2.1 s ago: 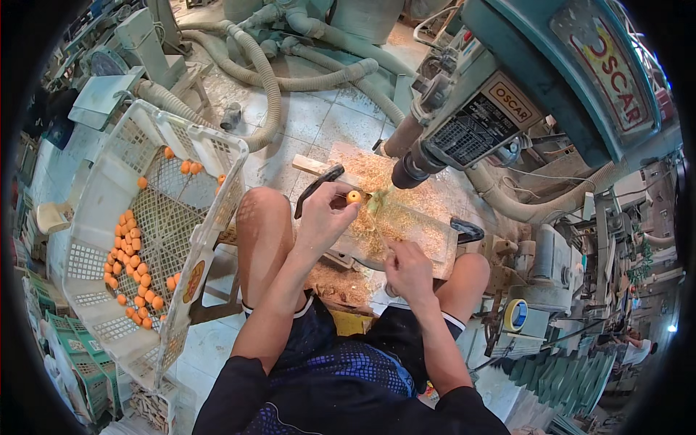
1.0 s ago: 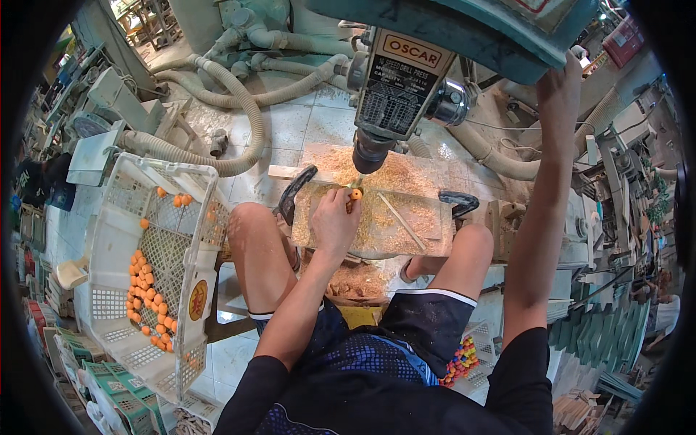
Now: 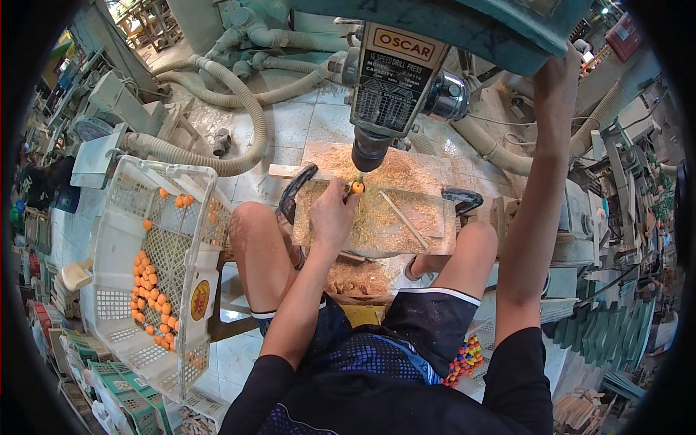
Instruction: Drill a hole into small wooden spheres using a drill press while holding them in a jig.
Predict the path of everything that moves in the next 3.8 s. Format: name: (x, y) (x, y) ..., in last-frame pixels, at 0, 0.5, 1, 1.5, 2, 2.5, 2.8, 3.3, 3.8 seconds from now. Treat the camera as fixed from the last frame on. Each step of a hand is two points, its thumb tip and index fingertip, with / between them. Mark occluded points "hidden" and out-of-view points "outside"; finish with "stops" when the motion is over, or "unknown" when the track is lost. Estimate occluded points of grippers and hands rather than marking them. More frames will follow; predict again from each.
left hand: (356, 195)/(343, 184) (358, 195)/(344, 173) (354, 191)/(344, 161) (357, 210)/(353, 166) (367, 215)/(357, 164) (356, 214)/(347, 206) (345, 263)/(340, 261) (334, 266)/(336, 257) (337, 266)/(339, 256)
right hand: (538, 34)/(535, 35) (535, 39)/(536, 35) (546, 28)/(532, 22) (568, 65)/(564, 53) (571, 48)/(567, 41) (589, 63)/(589, 49) (609, 75)/(621, 63) (626, 79)/(641, 74) (622, 74)/(640, 71)

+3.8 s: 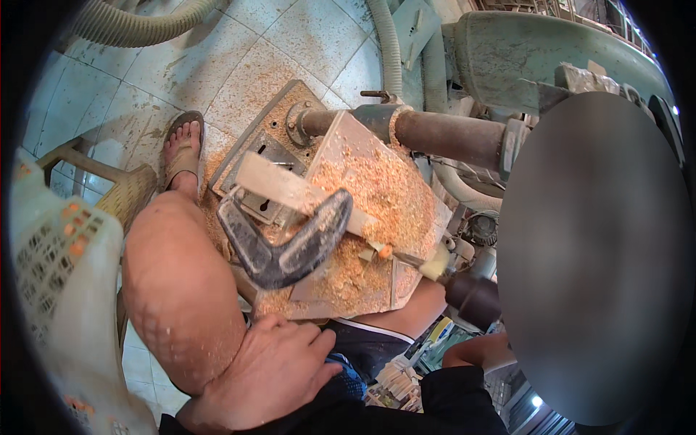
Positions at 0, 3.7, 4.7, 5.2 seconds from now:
left hand: (337, 370)/(329, 342) (329, 244)/(337, 218) (345, 224)/(335, 217) (328, 243)/(346, 223)

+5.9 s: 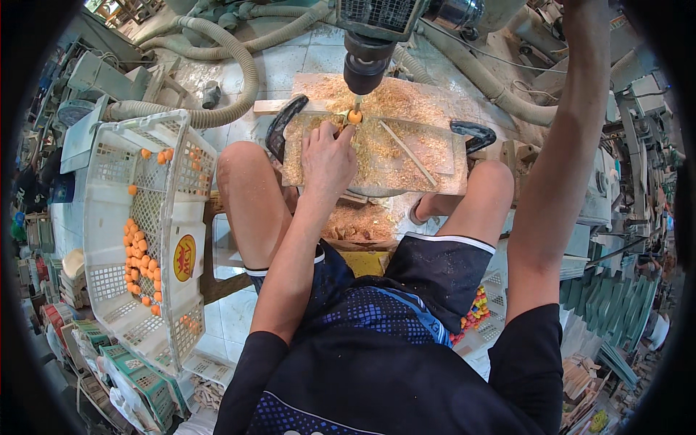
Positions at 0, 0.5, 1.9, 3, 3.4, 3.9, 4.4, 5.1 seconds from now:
left hand: (346, 147)/(347, 130) (354, 130)/(342, 100) (352, 130)/(343, 102) (357, 126)/(345, 101) stops

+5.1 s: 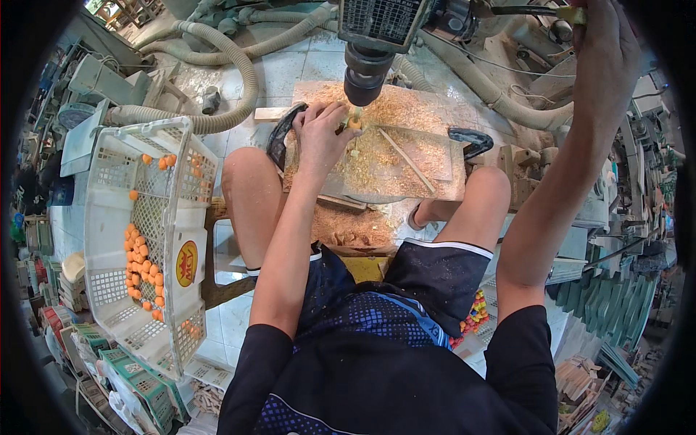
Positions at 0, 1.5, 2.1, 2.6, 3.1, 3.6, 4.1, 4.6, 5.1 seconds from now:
drill press feed lever: (531, 11) (500, 77) (480, 93) (469, 93) outside outside outside outside outside

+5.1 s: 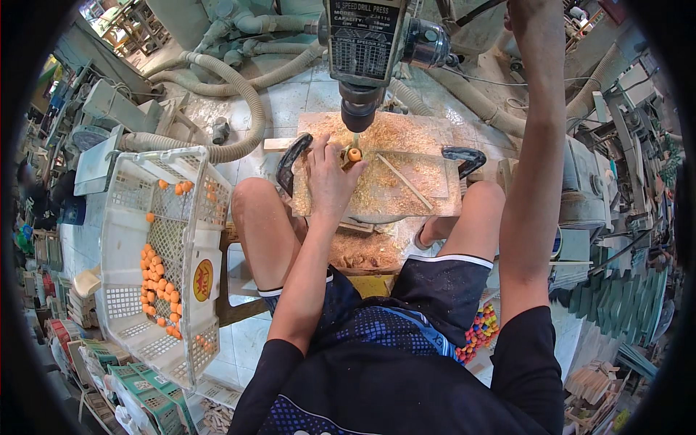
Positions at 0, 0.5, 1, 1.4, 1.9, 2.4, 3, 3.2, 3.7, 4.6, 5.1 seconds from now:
orange wooden bead: (355, 154) (350, 159) (345, 172) (358, 180) (390, 191) (462, 210) hidden hidden hidden hidden hidden
left hand: (359, 163)/(340, 148) (353, 164)/(343, 147) (343, 173)/(342, 163) (340, 178)/(356, 175) (370, 184)/(377, 196) (380, 206)/(386, 208) (355, 207)/(360, 211) (368, 212)/(372, 213) (360, 209)/(363, 218) (352, 260)/(359, 242) (162, 276)/(164, 267)
right hand: outside outside outside (427, 162)/(427, 138) (389, 202)/(390, 177) (446, 207)/(451, 196) (489, 318)/(479, 326) (468, 345)/(463, 348) (491, 348)/(482, 352) (458, 231)/(447, 219) (480, 175)/(470, 172)

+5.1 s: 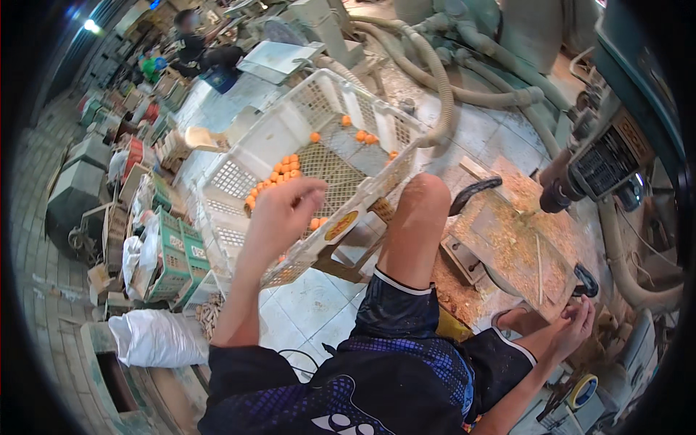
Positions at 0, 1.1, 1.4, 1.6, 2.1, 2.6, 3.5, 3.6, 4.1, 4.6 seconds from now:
orange wooden bead: hidden (378, 190) (496, 188) (500, 192) (487, 198) (492, 204) (494, 214) stops
thin wooden stick: (539, 270) (538, 270) (537, 260) (539, 271) (523, 249) (523, 252) (520, 250) stops
left hand: (315, 195)/(320, 190) (377, 203)/(377, 180) (497, 193)/(496, 179) (502, 197)/(501, 186) (488, 202)/(487, 195) (493, 209)/(491, 201) (495, 218)/(494, 208) stops
right hand: (585, 303)/(580, 295) (548, 289)/(550, 284) (537, 285)/(541, 285) (535, 286)/(540, 288) (518, 271)/(524, 273) (521, 271)/(526, 264) (519, 270)/(522, 264) (520, 272)/(523, 268) (517, 272)/(521, 266) (515, 276)/(520, 270)

